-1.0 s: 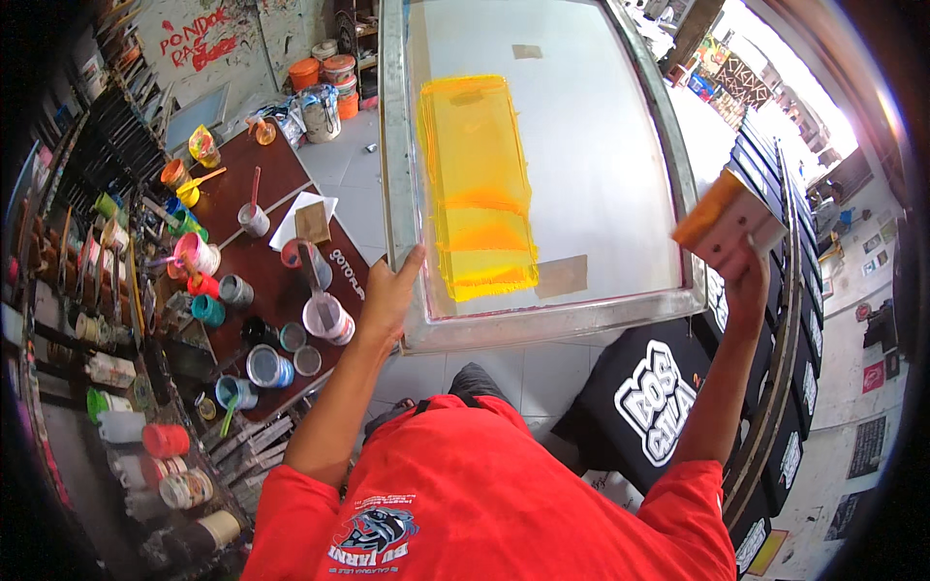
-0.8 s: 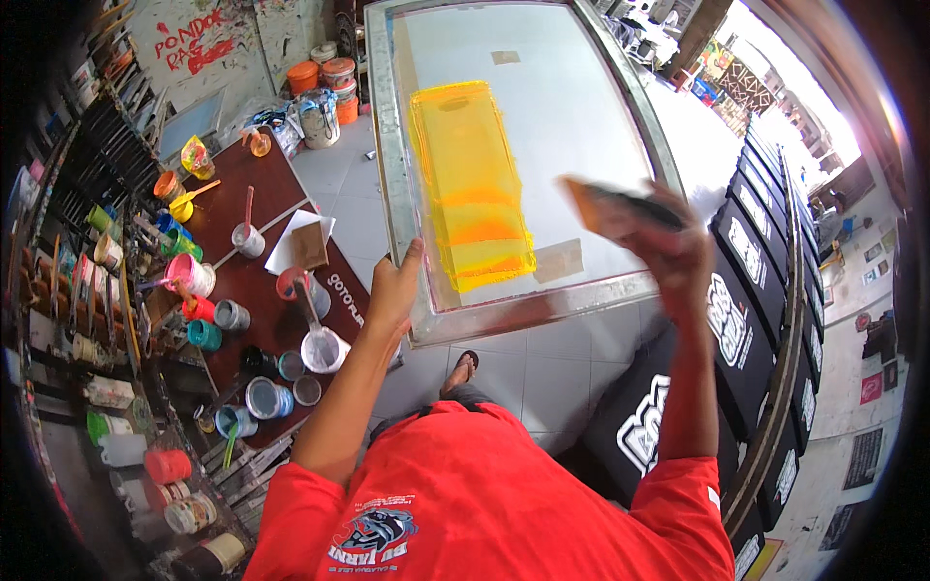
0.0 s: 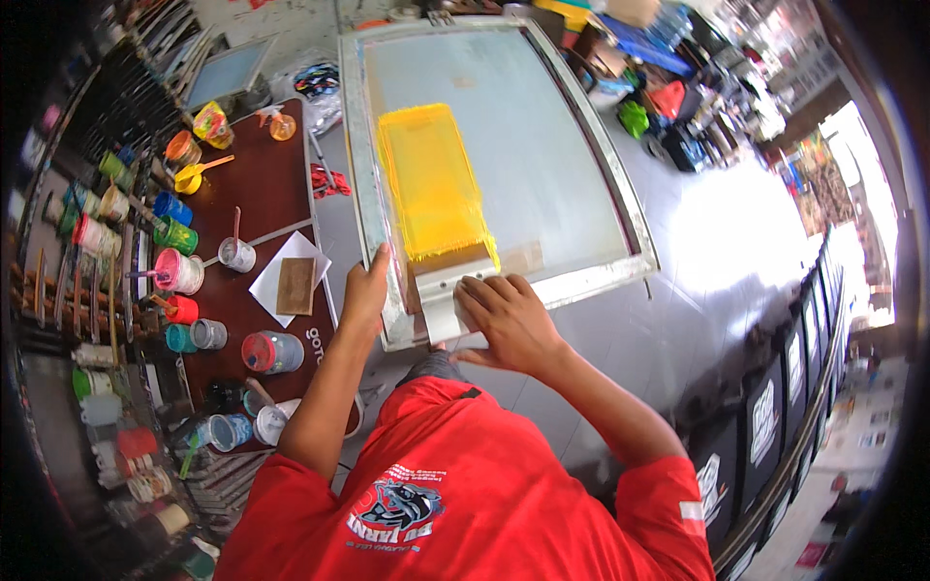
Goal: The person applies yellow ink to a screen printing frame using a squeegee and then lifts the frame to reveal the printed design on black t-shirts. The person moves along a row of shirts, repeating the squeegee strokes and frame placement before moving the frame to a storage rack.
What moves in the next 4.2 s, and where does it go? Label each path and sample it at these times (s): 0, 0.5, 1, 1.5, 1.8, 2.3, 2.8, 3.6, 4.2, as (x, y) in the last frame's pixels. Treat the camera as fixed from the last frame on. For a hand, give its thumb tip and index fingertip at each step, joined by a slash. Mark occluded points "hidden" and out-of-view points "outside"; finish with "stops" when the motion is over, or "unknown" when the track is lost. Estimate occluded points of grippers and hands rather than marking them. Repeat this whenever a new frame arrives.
metal screen printing frame with yellow ink: (487, 171) (432, 83) (395, 17) (311, 7) (277, 5) (251, 11) (232, 23) (215, 27) (207, 33)
squeegee with metal handle: (456, 292) (437, 207) (414, 86) (332, 56) (301, 42) (280, 35) (268, 39) (230, 41) (216, 44)
left hand: (384, 247)/(391, 254) (369, 165)/(371, 176) (354, 75)/(359, 87) (288, 59)/(282, 77) (262, 39)/(259, 56) (253, 36)/(251, 49) (243, 44)/(240, 58) (206, 69)/(207, 72) (191, 77)/(188, 85)
right hand: (459, 355)/(465, 297) (579, 141)/(573, 156) (516, 25)/(515, 43) outside outside outside outside (264, 3)/(264, 7) (244, 3)/(248, 11)

